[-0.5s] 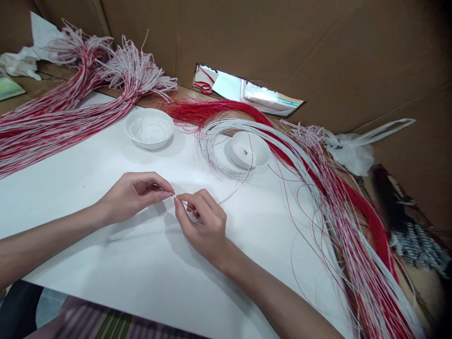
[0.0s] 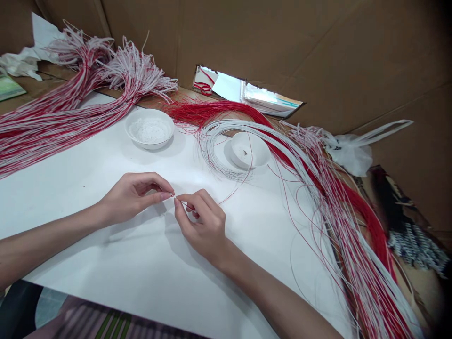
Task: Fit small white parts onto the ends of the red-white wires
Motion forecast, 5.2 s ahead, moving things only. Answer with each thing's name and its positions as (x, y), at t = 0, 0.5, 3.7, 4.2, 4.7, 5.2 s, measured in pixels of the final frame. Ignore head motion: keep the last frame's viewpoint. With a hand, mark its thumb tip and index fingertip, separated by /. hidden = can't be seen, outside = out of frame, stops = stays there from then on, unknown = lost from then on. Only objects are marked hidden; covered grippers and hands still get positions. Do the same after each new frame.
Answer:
thin red-white wire: (237, 190) (236, 190) (243, 201) (244, 199) (241, 197) (237, 196)
left hand: (172, 194)/(173, 193) (168, 195)/(173, 193) (183, 136)/(201, 111) (170, 193)/(177, 187) (171, 188)/(175, 188) (171, 193)/(170, 191)
right hand: (181, 201)/(177, 203) (181, 201)/(176, 203) (187, 193)/(183, 196) (190, 189)/(187, 193) (190, 192)/(186, 196) (185, 202)/(181, 205)

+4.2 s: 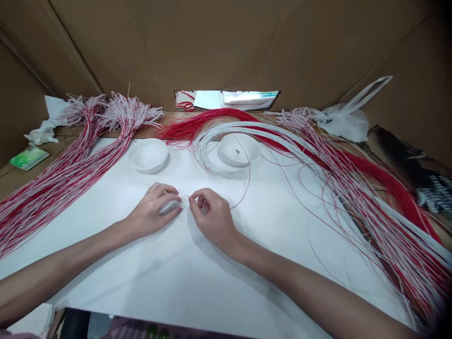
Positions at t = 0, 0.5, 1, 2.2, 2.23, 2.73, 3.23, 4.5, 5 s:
thin red-white wire: (244, 196) (239, 195) (234, 195) (232, 193) (232, 193) (232, 194) (232, 194) (226, 203) (227, 204)
left hand: (178, 207)/(183, 200) (177, 202)/(181, 201) (178, 207)/(177, 205) (176, 213)/(181, 210) (176, 213)/(181, 210) (176, 214)/(182, 211) (175, 214)/(181, 214) (174, 206)/(176, 207) (174, 208)/(176, 208)
right hand: (194, 200)/(192, 203) (193, 202)/(190, 206) (190, 212)/(187, 215) (186, 216)/(183, 220) stops

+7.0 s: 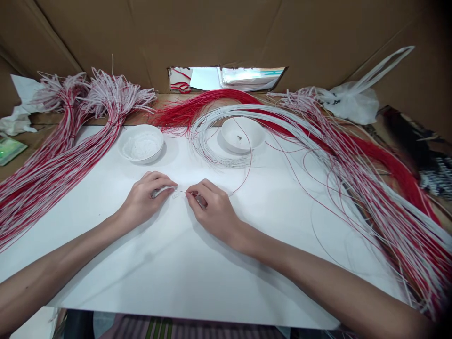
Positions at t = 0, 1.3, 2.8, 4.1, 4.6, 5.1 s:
left hand: (173, 188)/(178, 185) (177, 200)/(175, 195) (179, 205)/(175, 200) (177, 204)/(177, 200) (173, 202)/(181, 196) (174, 202)/(178, 192)
right hand: (191, 194)/(187, 198) (190, 200)/(184, 203) stops

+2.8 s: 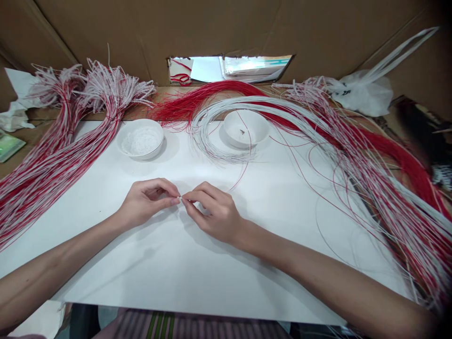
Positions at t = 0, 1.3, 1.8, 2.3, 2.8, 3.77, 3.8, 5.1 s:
left hand: (179, 201)/(176, 197) (178, 201)/(177, 196) (174, 198)/(182, 192) (174, 199)/(179, 188) (172, 194)/(175, 186) (172, 191)/(176, 191) (172, 190)/(176, 191) (176, 197)/(175, 192)

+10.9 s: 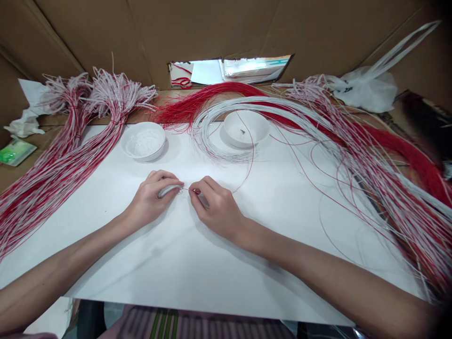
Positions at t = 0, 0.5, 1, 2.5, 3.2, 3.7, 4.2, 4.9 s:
left hand: (176, 188)/(184, 184) (178, 189)/(182, 188) (178, 192)/(178, 188) (178, 193)/(179, 191) (178, 194)/(180, 192) (180, 196)/(181, 194) stops

